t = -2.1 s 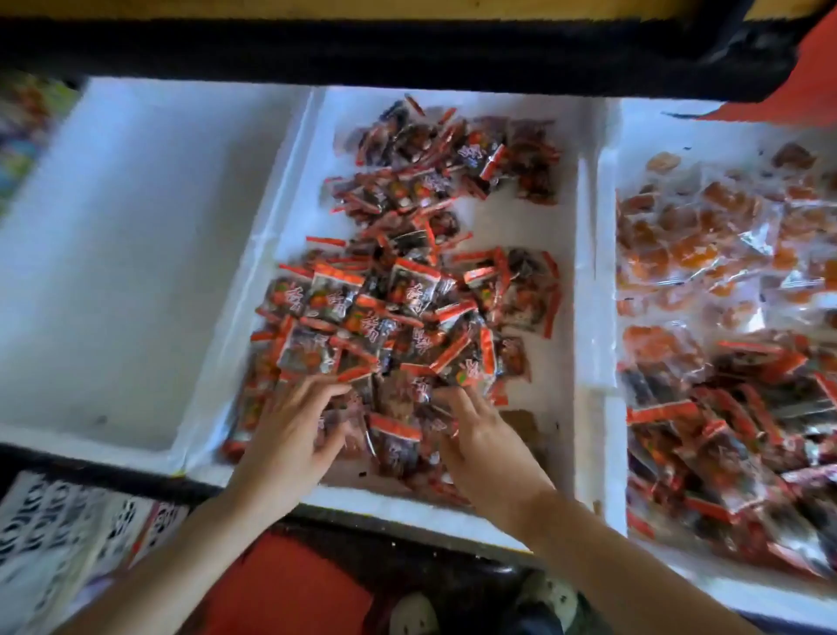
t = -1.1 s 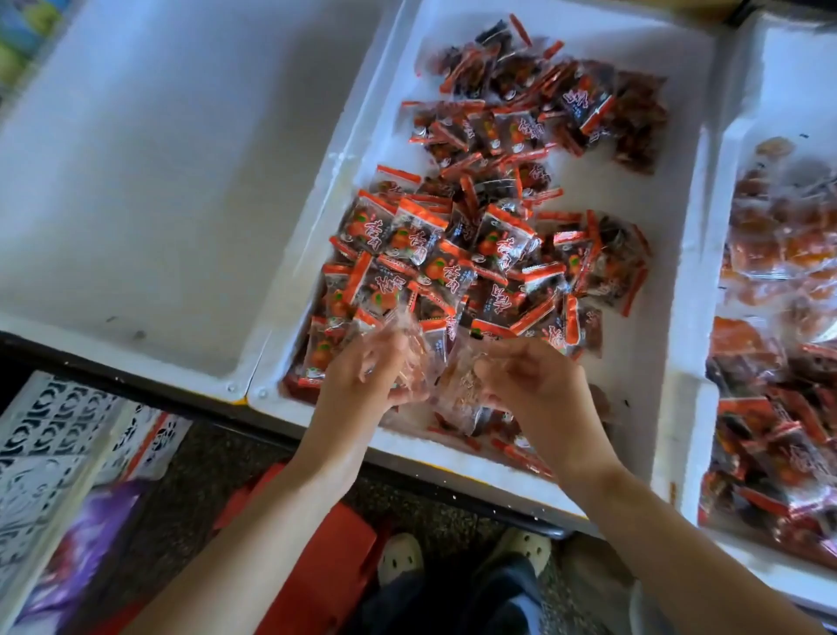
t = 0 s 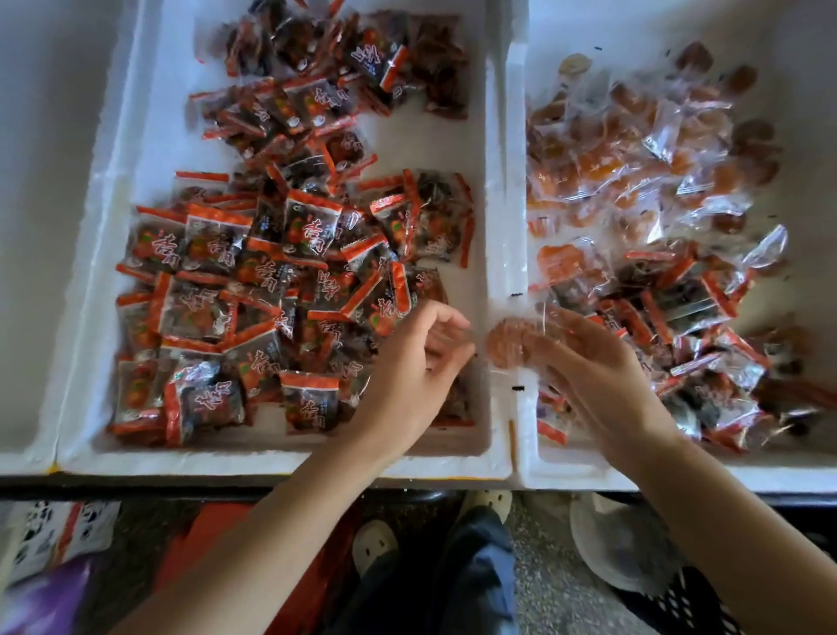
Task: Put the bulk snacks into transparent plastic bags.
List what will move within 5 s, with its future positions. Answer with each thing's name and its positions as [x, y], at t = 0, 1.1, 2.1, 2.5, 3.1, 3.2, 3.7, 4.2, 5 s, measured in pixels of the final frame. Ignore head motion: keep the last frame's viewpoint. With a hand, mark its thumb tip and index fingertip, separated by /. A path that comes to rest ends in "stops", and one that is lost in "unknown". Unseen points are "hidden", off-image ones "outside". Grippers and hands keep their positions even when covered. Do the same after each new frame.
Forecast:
clear packet of orange candied fruit: [447, 343] [348, 374] outside outside [71, 359] [69, 355] [136, 312] [211, 318] [424, 345]
clear packet of orange candied fruit: [513, 343] [410, 383] hidden hidden hidden hidden hidden hidden hidden
left hand: [472, 348]/[470, 330] [373, 384]/[377, 350] [9, 415]/[29, 404] [4, 389]/[17, 394] [110, 326]/[61, 329] [110, 323]/[61, 323] [168, 289]/[143, 269] [256, 299]/[225, 270] [423, 346]/[424, 326]
right hand: [531, 339]/[527, 308] [379, 390]/[377, 369] [255, 399]/[230, 371] [338, 261]/[357, 238] [258, 324]/[219, 267] [269, 283]/[229, 226] [352, 405]/[322, 336] [377, 285]/[344, 235] [454, 343]/[459, 318]

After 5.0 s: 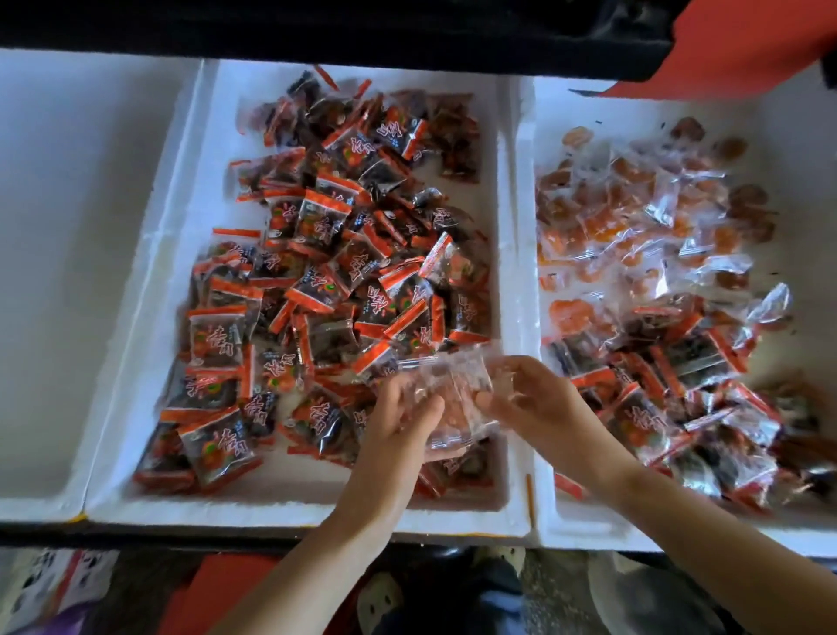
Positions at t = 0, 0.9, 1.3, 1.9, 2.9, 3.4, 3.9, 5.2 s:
red-edged dark snack packet: hidden [644, 420] [640, 432] [695, 412] [448, 380] [318, 318] hidden hidden
red-edged dark snack packet: hidden hidden [727, 383] [778, 403] [543, 412] [424, 296] hidden hidden
left hand: [444, 401]/[444, 382] [647, 374]/[642, 349] [647, 440]/[643, 412] [742, 432]/[714, 407] [460, 384]/[452, 356] [298, 326]/[279, 300] [591, 413]/[603, 374] [663, 373]/[665, 363]
right hand: [473, 397]/[477, 373] [683, 377]/[701, 315] [705, 398]/[728, 362] [734, 408]/[751, 385] [530, 409]/[552, 365] [417, 307]/[414, 275] [675, 437]/[683, 380] [697, 384]/[707, 333]

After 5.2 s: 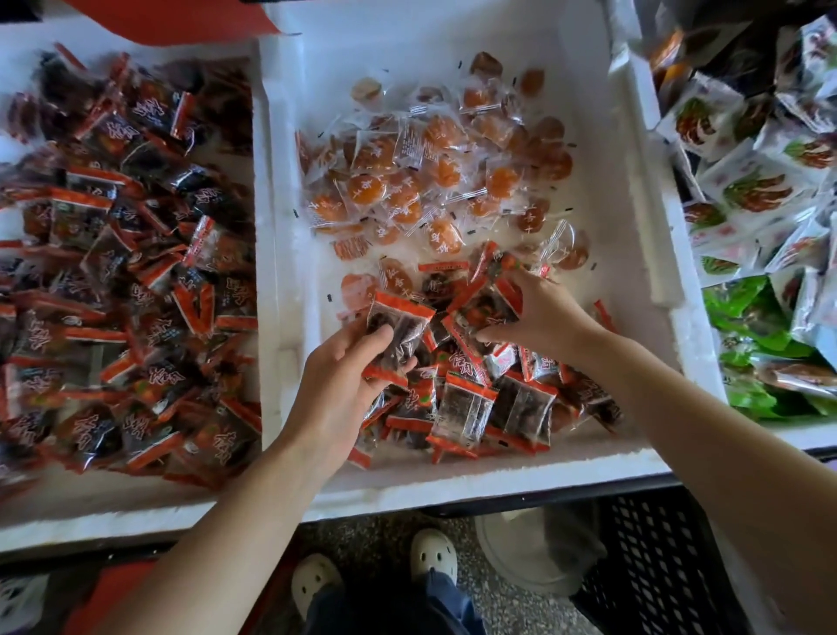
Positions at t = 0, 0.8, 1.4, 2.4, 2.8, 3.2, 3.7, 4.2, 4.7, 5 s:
red-edged dark snack packet: [395, 336] [100, 324] hidden hidden hidden hidden hidden hidden hidden hidden
red-edged dark snack packet: [487, 308] [180, 294] hidden hidden hidden hidden hidden hidden hidden hidden
red-edged dark snack packet: hidden hidden hidden [468, 293] [418, 333] [414, 368] [380, 368] [233, 377] [89, 269] hidden
red-edged dark snack packet: [462, 412] [462, 412] [462, 412] [462, 412] [462, 412] [462, 412] [465, 412] [352, 364] [152, 224] [187, 226]
left hand: [391, 332]/[403, 321] [104, 330]/[87, 306] [302, 344]/[313, 300] [382, 359]/[377, 322] [387, 325]/[392, 322] [408, 344]/[414, 341] [383, 358]/[382, 339] [241, 363]/[241, 348] [77, 265]/[60, 254] [169, 306]/[167, 266]
right hand: [474, 334]/[494, 281] [158, 302]/[197, 270] [431, 335]/[433, 286] [478, 307]/[478, 296] [438, 343]/[437, 330] [425, 372]/[439, 374] [451, 433]/[463, 369] [340, 362]/[355, 368] [139, 231]/[167, 208] [359, 280]/[359, 260]

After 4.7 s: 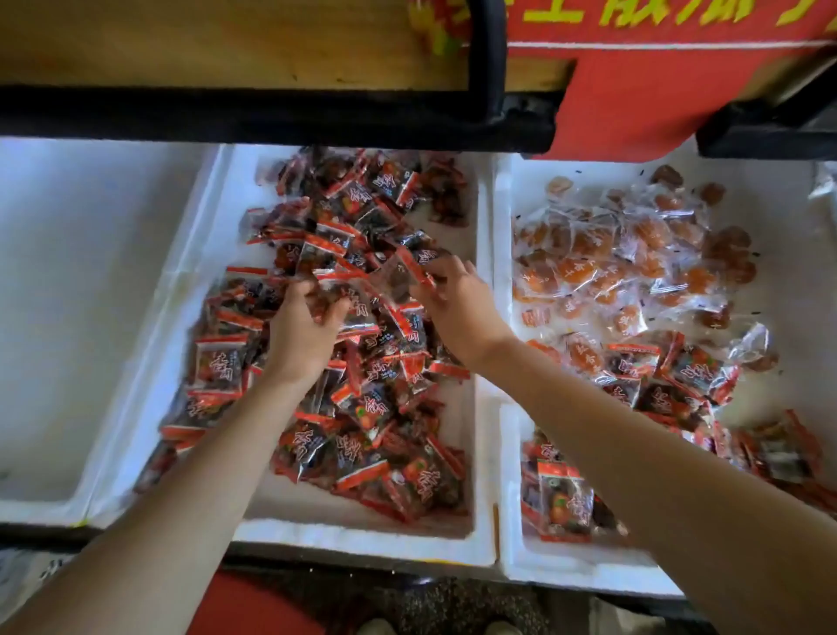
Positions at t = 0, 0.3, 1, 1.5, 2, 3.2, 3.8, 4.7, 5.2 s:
red-edged dark snack packet: [403, 275] [435, 284] stops
red-edged dark snack packet: hidden hidden [702, 372] [734, 366] [664, 386] [261, 259] hidden hidden hidden
red-edged dark snack packet: hidden hidden hidden hidden [708, 390] [379, 257] hidden hidden hidden
red-edged dark snack packet: hidden hidden hidden hidden hidden hidden hidden [629, 411] [615, 444]
red-edged dark snack packet: hidden hidden hidden hidden hidden hidden hidden [682, 429] [647, 442]
left hand: [346, 300]/[325, 288] [425, 347]/[429, 313] [643, 370]/[634, 336] [664, 321]/[666, 331] [661, 378]/[654, 359] [287, 259]/[271, 265] [589, 420]/[595, 378] [624, 396]/[609, 405] [681, 464]/[641, 437]
right hand: [413, 282]/[425, 265] [598, 352]/[588, 334] [704, 381]/[707, 352] [750, 382]/[748, 371] [699, 382]/[693, 350] [382, 270]/[390, 247] [658, 448]/[670, 393] [697, 436]/[706, 435] [657, 461]/[674, 483]

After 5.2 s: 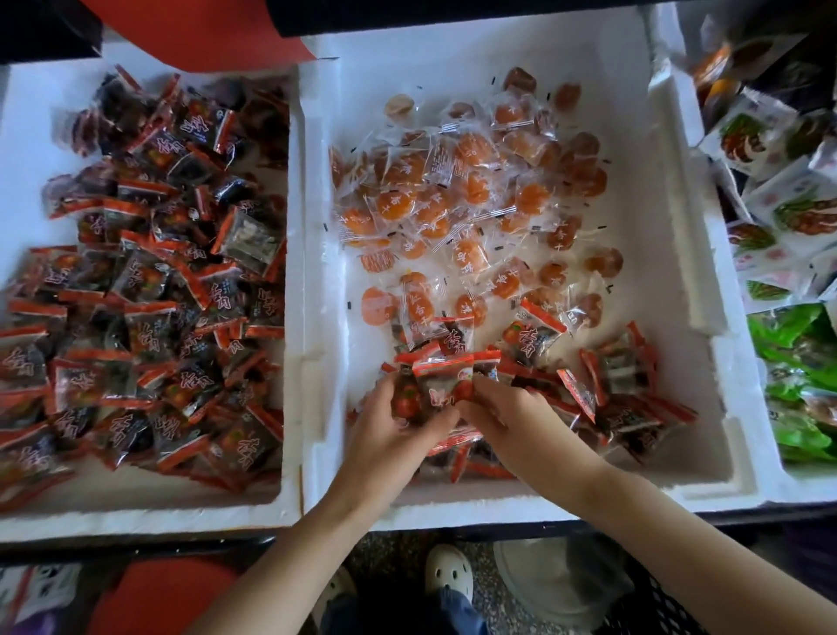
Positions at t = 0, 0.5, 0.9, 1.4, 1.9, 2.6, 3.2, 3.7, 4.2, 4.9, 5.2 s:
red-edged dark snack packet: [408, 390] [356, 396] [186, 391] [80, 284] hidden hidden hidden hidden hidden hidden hidden
red-edged dark snack packet: [455, 382] [401, 395] [241, 383] [148, 285] [148, 285] [148, 285] [148, 285] [148, 285] [148, 285] hidden hidden
red-edged dark snack packet: hidden [474, 388] [305, 349] [191, 264] hidden hidden hidden hidden hidden hidden hidden
red-edged dark snack packet: hidden hidden hidden hidden hidden [420, 409] [471, 417] [436, 418] [347, 419] hidden hidden
red-edged dark snack packet: hidden hidden hidden hidden hidden [553, 416] [466, 370] [426, 374] [323, 382] [85, 254] hidden
red-edged dark snack packet: hidden hidden hidden hidden hidden hidden [534, 410] [527, 397] [417, 387] [147, 247] hidden
left hand: [465, 403]/[443, 378] [405, 410]/[389, 378] [243, 383]/[212, 355] [116, 301]/[53, 264] [396, 390]/[406, 354] [437, 426]/[438, 398] [486, 394]/[470, 357] [441, 393]/[431, 369] [337, 402]/[316, 375] [103, 273]/[59, 232] [295, 350]/[303, 319]
right hand: [456, 401]/[463, 422] [466, 394]/[475, 340] [296, 352]/[307, 316] [192, 269]/[194, 222] [496, 388]/[512, 346] [528, 425]/[532, 389] [515, 336]/[510, 321] [518, 411]/[513, 376] [419, 374]/[423, 363] [185, 274]/[189, 230] [428, 355]/[425, 317]

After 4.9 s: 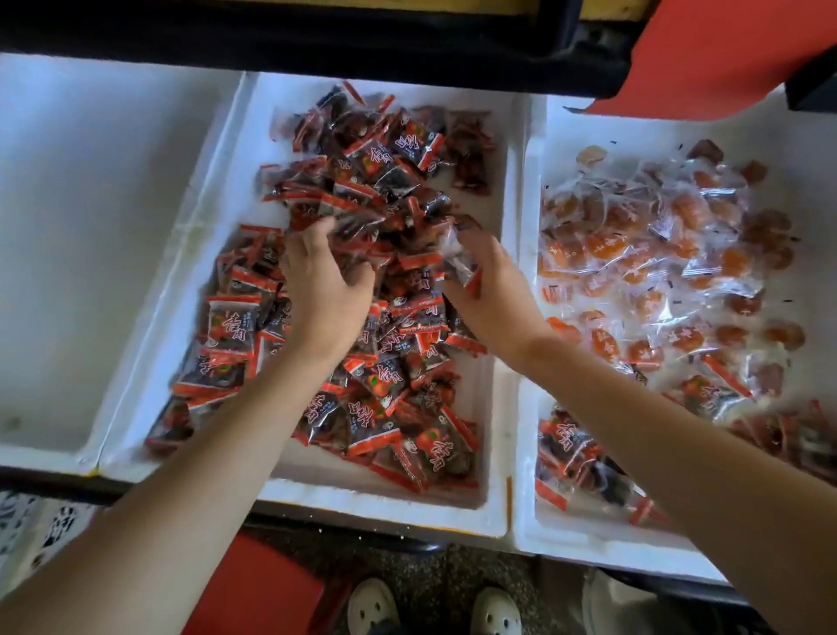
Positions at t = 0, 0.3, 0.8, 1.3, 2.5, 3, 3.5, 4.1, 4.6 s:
red-edged dark snack packet: hidden hidden [618, 420] [625, 407] [593, 401] [419, 348] [331, 230] hidden hidden
red-edged dark snack packet: hidden hidden hidden [737, 407] [613, 395] [447, 339] [360, 282] hidden hidden
red-edged dark snack packet: hidden hidden hidden hidden [700, 375] [504, 327] [394, 207] stops
small red-edged dark snack packet: hidden hidden hidden hidden [614, 387] [614, 387] [614, 387] [614, 387] [594, 369]
small red-edged dark snack packet: hidden hidden hidden hidden [660, 413] [660, 413] [660, 413] [660, 413] [671, 395]
left hand: [364, 261]/[332, 219] [531, 365]/[543, 338] [637, 436]/[607, 363] [647, 414]/[628, 398] [628, 414]/[618, 400] [453, 349]/[438, 338] [337, 253]/[307, 217] [620, 397]/[594, 346] [618, 381]/[603, 377]
right hand: [446, 277]/[451, 238] [644, 394]/[638, 356] [645, 456]/[669, 382] [740, 415]/[754, 402] [716, 380]/[734, 361] [520, 330]/[525, 313] [437, 265]/[440, 222] [649, 410]/[662, 374] [643, 404]/[664, 389]

